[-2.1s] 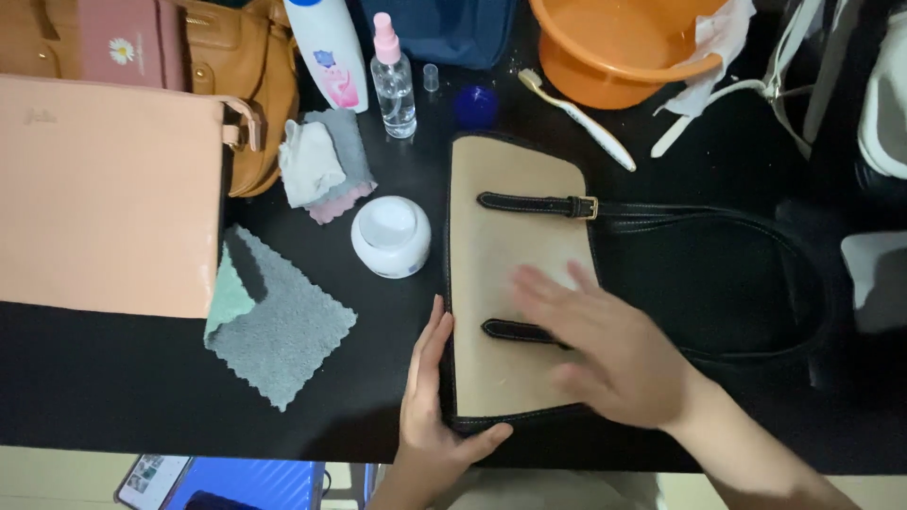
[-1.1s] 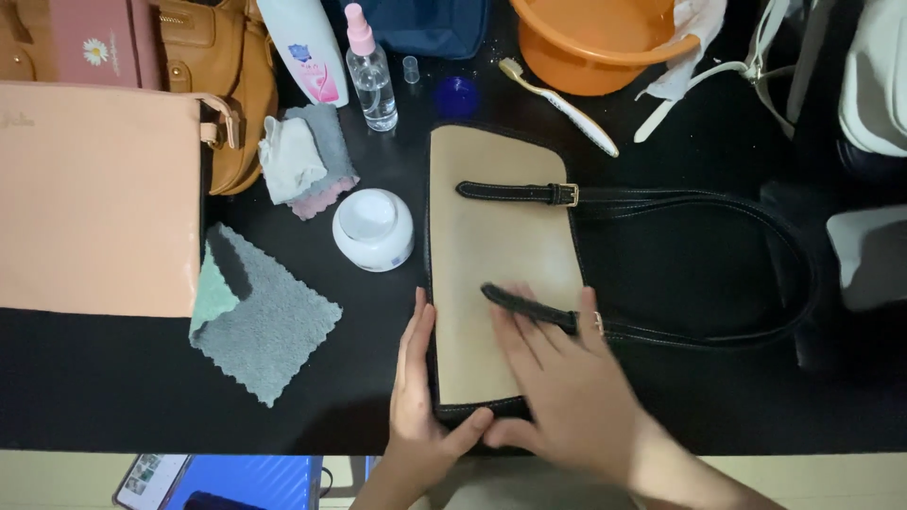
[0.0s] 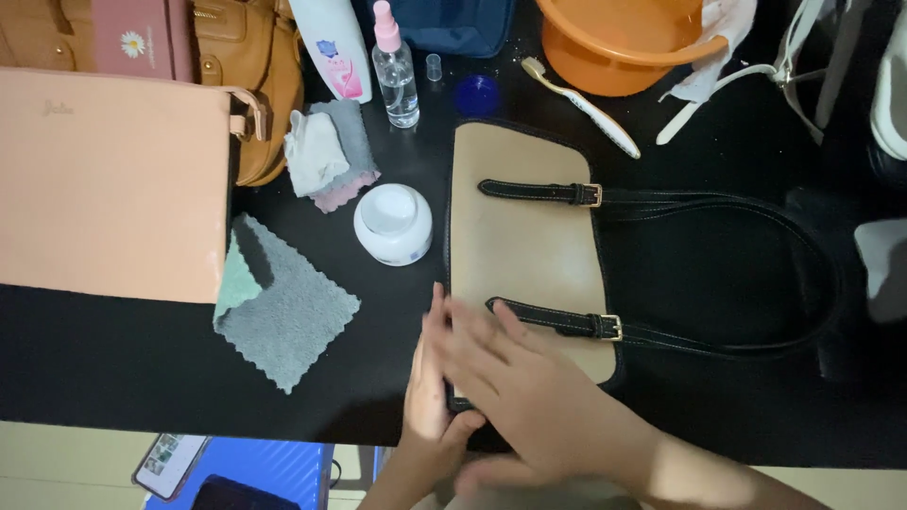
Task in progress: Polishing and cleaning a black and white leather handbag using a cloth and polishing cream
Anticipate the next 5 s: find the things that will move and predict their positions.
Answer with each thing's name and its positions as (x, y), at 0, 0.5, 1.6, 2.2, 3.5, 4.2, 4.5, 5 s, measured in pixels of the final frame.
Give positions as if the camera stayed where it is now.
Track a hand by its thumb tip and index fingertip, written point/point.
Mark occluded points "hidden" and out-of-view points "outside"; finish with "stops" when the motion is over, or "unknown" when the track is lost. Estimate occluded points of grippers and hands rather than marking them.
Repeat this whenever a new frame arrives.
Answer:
right hand: (454, 482)/(425, 351) (490, 487)/(432, 384) (597, 421)/(589, 360) (468, 411)/(510, 287) (487, 435)/(486, 306) (550, 423)/(612, 319) (548, 467)/(568, 357) (460, 431)/(521, 302)

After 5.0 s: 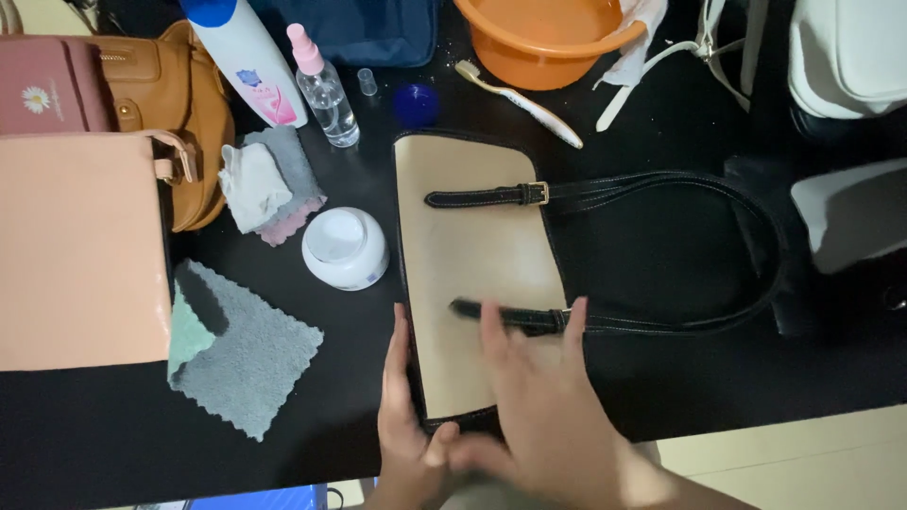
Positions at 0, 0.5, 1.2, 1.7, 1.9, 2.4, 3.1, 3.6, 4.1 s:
left hand: (450, 426)/(395, 324) (453, 421)/(400, 320) (446, 410)/(395, 316) (449, 418)/(393, 318) (446, 418)/(390, 317) (433, 370)/(442, 350) (497, 401)/(508, 365) (484, 365)/(491, 356) (449, 364)/(408, 319)
right hand: (437, 452)/(479, 311) (500, 329)/(505, 252) (386, 306)/(384, 204) (453, 445)/(424, 317) (452, 446)/(420, 318) (496, 465)/(432, 348) (538, 379)/(612, 250) (483, 389)/(498, 367) (514, 441)/(483, 365)

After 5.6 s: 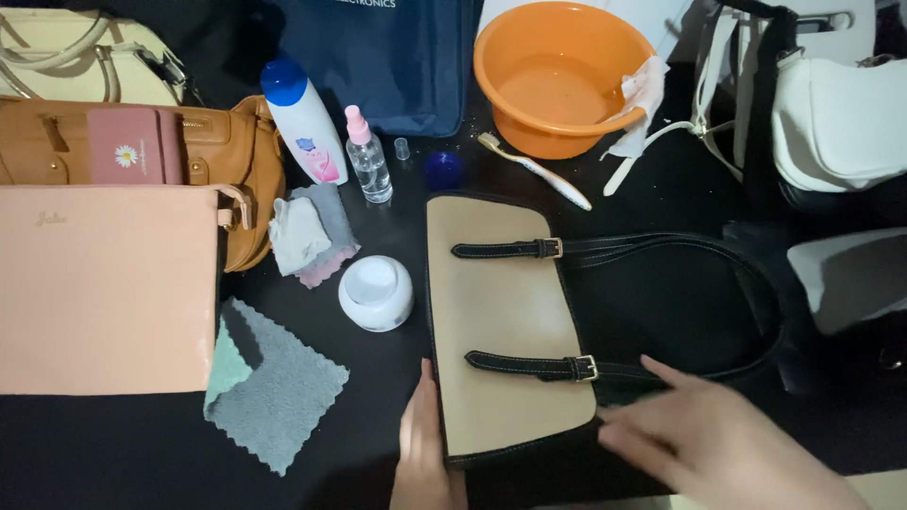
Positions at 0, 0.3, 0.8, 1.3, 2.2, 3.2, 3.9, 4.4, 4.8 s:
beige and black leather handbag: (505, 326) (504, 329) (505, 333) (521, 339) (609, 474) (496, 451) (495, 447) (499, 450) (503, 455)
white cream jar: (376, 293) (376, 293) (376, 293) (376, 293) (376, 293) (405, 279) (477, 224) stops
left hand: (464, 428)/(423, 368) (462, 435)/(429, 372) (457, 444)/(424, 380) (475, 453)/(410, 368) outside/(389, 383) (292, 445)/(410, 416) (316, 469)/(401, 426) (320, 445)/(404, 413) (316, 447)/(403, 412)
right hand: (571, 440)/(557, 385) (482, 387)/(528, 296) (478, 376)/(507, 301) (564, 464)/(605, 336) (719, 403)/(647, 333) (404, 322)/(396, 203) (467, 259)/(474, 216) stops

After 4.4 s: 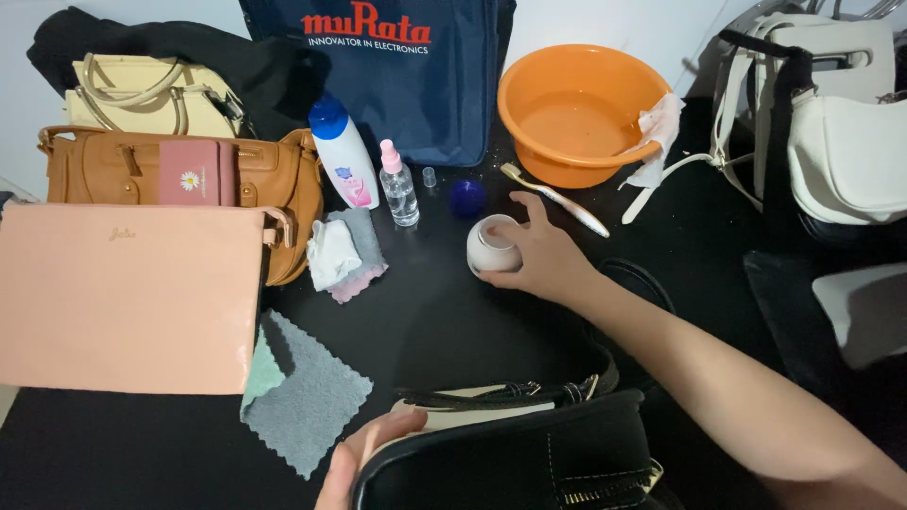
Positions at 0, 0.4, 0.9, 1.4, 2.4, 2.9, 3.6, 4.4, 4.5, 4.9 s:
beige and black leather handbag: (506, 453) (508, 457) (505, 443) (528, 435) (494, 426) (501, 437) (526, 436) (529, 425) stops
left hand: (343, 442)/(419, 420) (338, 444)/(419, 418) (335, 413)/(417, 378) (494, 474)/(378, 338) (418, 431)/(347, 335) (413, 439)/(352, 341) (419, 467)/(388, 372) (420, 476)/(409, 405) (416, 476)/(414, 411) (391, 406)/(455, 388)
right hand: (485, 280)/(488, 237) (484, 278)/(489, 234) (520, 245)/(519, 226) (503, 347)/(471, 374) outside/(469, 391) outside/(487, 411) (589, 509)/(529, 497) (473, 272)/(486, 237) (474, 272)/(487, 237) (524, 209)/(523, 202)

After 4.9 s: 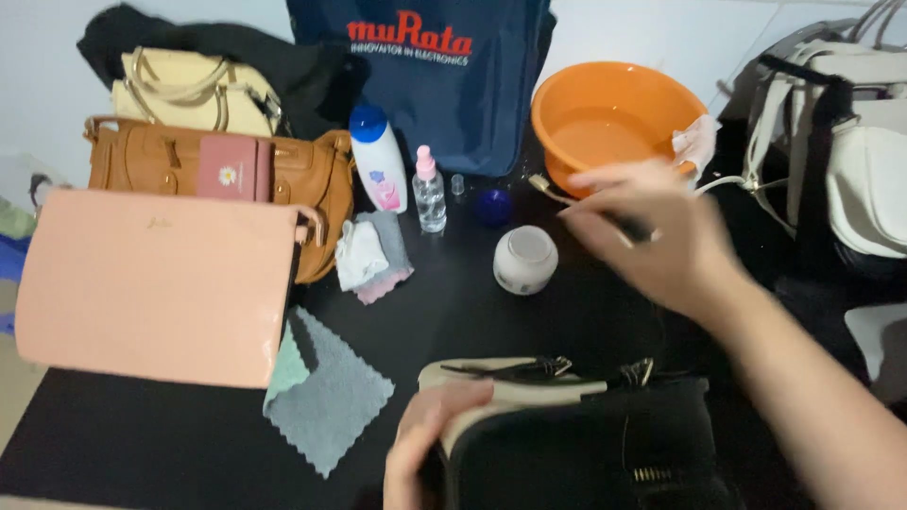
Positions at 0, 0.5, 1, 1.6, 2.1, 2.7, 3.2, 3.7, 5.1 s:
beige and black leather handbag: (570, 442) (556, 448) (573, 456) (578, 454) (563, 458) (575, 474) (573, 481) (577, 472) (574, 456)
left hand: (431, 409)/(492, 394) (494, 466)/(427, 355) (470, 460)/(423, 363) (494, 464)/(425, 366) (458, 457)/(416, 377) (494, 477)/(430, 387) (500, 506)/(436, 381) (520, 495)/(440, 367) (493, 446)/(432, 355)
right hand: (573, 220)/(572, 213) outside/(514, 492) outside/(746, 459) (709, 481)/(670, 371) (587, 486)/(546, 433) outside outside/(496, 435) outside/(496, 437) outside/(650, 372)

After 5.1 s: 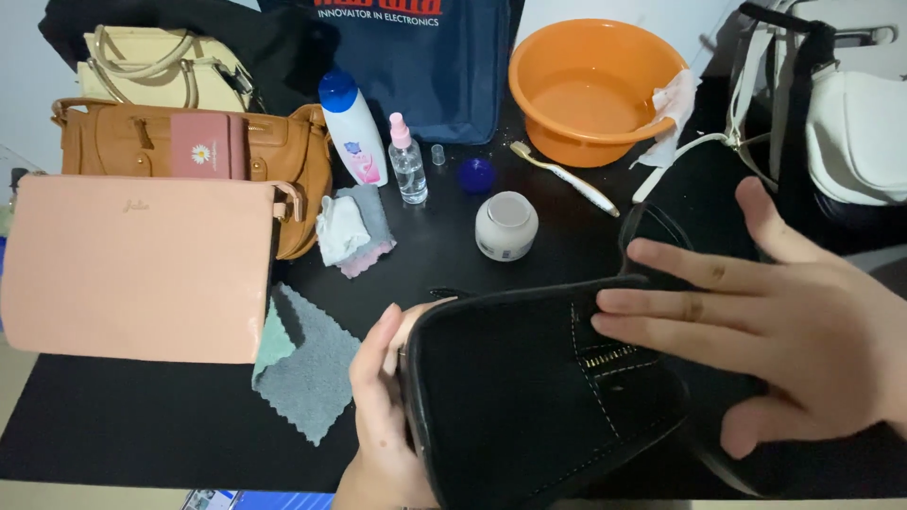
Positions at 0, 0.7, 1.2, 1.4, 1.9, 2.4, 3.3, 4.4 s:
beige and black leather handbag: (536, 394) (544, 406) (528, 397) (517, 369) (480, 304) (482, 308) (490, 317) (501, 350)
left hand: (459, 390)/(397, 307) (484, 417)/(405, 316) (455, 411)/(410, 322) (464, 410)/(393, 296) (368, 382)/(362, 256) (373, 415)/(320, 291) (410, 433)/(364, 266) (353, 377)/(370, 273)
right hand: (716, 453)/(611, 314) (548, 454)/(471, 394) (560, 501)/(476, 465) (653, 460)/(556, 342) (535, 392)/(501, 286) (520, 369)/(489, 308) (520, 406)/(483, 325) (438, 452)/(402, 383)

